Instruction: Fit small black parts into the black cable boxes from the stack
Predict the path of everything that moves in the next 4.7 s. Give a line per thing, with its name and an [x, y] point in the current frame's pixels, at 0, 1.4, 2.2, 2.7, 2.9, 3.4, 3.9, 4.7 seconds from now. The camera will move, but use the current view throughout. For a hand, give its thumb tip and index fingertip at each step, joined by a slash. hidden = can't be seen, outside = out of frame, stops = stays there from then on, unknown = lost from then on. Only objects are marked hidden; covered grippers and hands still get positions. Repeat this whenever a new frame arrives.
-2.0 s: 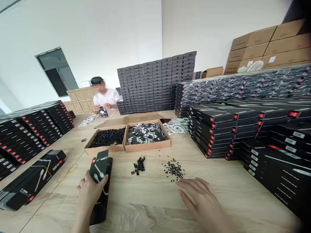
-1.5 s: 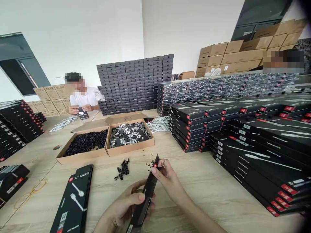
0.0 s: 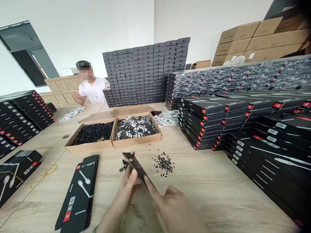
black cable box: [138, 172] [156, 202] [161, 209] [158, 212] [158, 210] [156, 210] [159, 208] [145, 220]
left hand: [135, 166]/[137, 159] [147, 175]/[150, 175] [153, 183]/[153, 179] [151, 180]/[151, 178] [151, 180]/[151, 178] [149, 177]/[149, 174] [147, 174]/[148, 172] unknown
right hand: [151, 205]/[144, 179] [161, 167]/[157, 177] [162, 171]/[157, 176] [162, 180]/[155, 175] [161, 179]/[155, 174] [158, 176]/[152, 175] [157, 173]/[156, 175] [165, 197]/[157, 183]

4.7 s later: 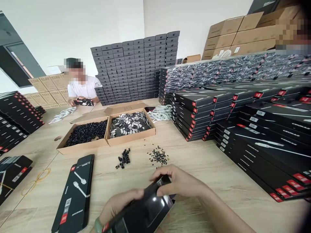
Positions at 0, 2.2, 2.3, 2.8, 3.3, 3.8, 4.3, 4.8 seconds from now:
black cable box: [141, 211] [138, 186] [138, 185] [143, 191] [145, 192] [147, 193] [148, 193] [144, 193]

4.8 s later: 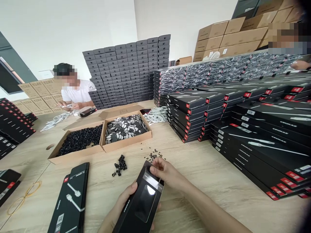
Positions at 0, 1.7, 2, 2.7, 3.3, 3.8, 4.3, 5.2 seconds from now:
black cable box: [141, 202] [262, 138] stops
black cable box: [71, 199] [73, 178] [78, 197] [62, 198] [157, 187] [155, 182] [157, 187] [159, 197]
left hand: [136, 179]/[152, 181] [85, 178]/[59, 181] [79, 184]/[63, 185] [64, 186]/[69, 186] [148, 179]/[152, 171] [160, 192]/[146, 168] [163, 195]/[153, 170] [157, 203]/[166, 197]
right hand: [149, 166]/[153, 167] [215, 153]/[215, 139] [167, 181]/[160, 173] [153, 192]/[143, 191] [158, 161]/[161, 158] [160, 168]/[152, 164] [155, 166]/[156, 157] [155, 169]/[157, 165]

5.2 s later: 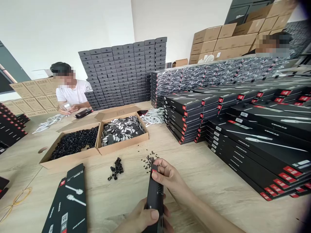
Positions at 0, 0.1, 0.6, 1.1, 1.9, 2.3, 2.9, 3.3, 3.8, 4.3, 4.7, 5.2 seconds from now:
black cable box: [155, 201] [157, 199] [149, 194] [131, 188] [141, 193] [148, 199] [151, 202] [150, 203] [151, 206] [153, 212] [151, 212] [146, 208]
left hand: [154, 208]/[163, 201] [159, 207]/[164, 200] [144, 180]/[144, 177] [123, 171]/[123, 170] [137, 180]/[128, 166] [141, 182]/[134, 164] [137, 182]/[138, 173] [138, 180]/[140, 174] [147, 187]/[144, 175] [151, 190]/[143, 179] [148, 186]/[141, 176] [139, 178]/[139, 172]
right hand: [151, 173]/[154, 168] [151, 176]/[158, 173] [152, 167]/[155, 157] [141, 189]/[141, 196] [154, 176]/[152, 158] [151, 176]/[149, 163] [153, 173]/[150, 176] [153, 173]/[149, 178] [151, 171]/[144, 164] [153, 176]/[146, 174] [154, 177]/[146, 175] [147, 180]/[148, 176]

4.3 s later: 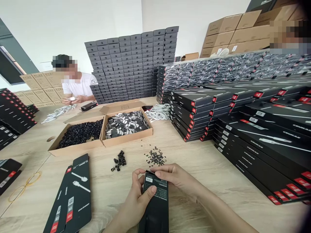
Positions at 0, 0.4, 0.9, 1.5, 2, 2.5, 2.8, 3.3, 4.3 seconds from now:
black cable box: [155, 205] [153, 204] [148, 200] [154, 194] [145, 215] [146, 203] [144, 201] [144, 201] [140, 195]
left hand: [154, 183]/[146, 173] [150, 179]/[144, 170] [143, 171]/[142, 165] [134, 165]/[131, 160] [150, 211]/[160, 196] [146, 191]/[156, 177] [142, 180]/[156, 183] [142, 175]/[157, 194] [134, 173]/[155, 184]
right hand: [156, 170]/[149, 168] [157, 171]/[149, 169] [150, 174]/[151, 170] [154, 168]/[148, 163] [153, 191]/[146, 179] [157, 164]/[156, 164] [156, 164]/[157, 162] [156, 166]/[156, 168] [144, 156]/[149, 158]

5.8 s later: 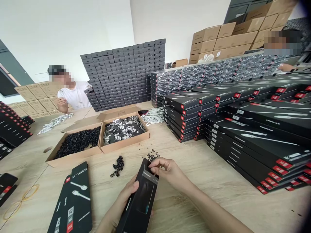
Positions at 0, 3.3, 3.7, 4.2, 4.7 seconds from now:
black cable box: [140, 199] [261, 133] stops
black cable box: [74, 199] [94, 189] [148, 189] [153, 190] [150, 199]
left hand: [139, 179]/[146, 168] [97, 182]/[83, 174] [141, 188]/[150, 175] [145, 178]/[148, 187] [142, 175]/[147, 186]
right hand: [151, 167]/[150, 169] [152, 182]/[144, 179] [163, 161]/[162, 151] [161, 157]/[160, 156] [149, 175]/[153, 181]

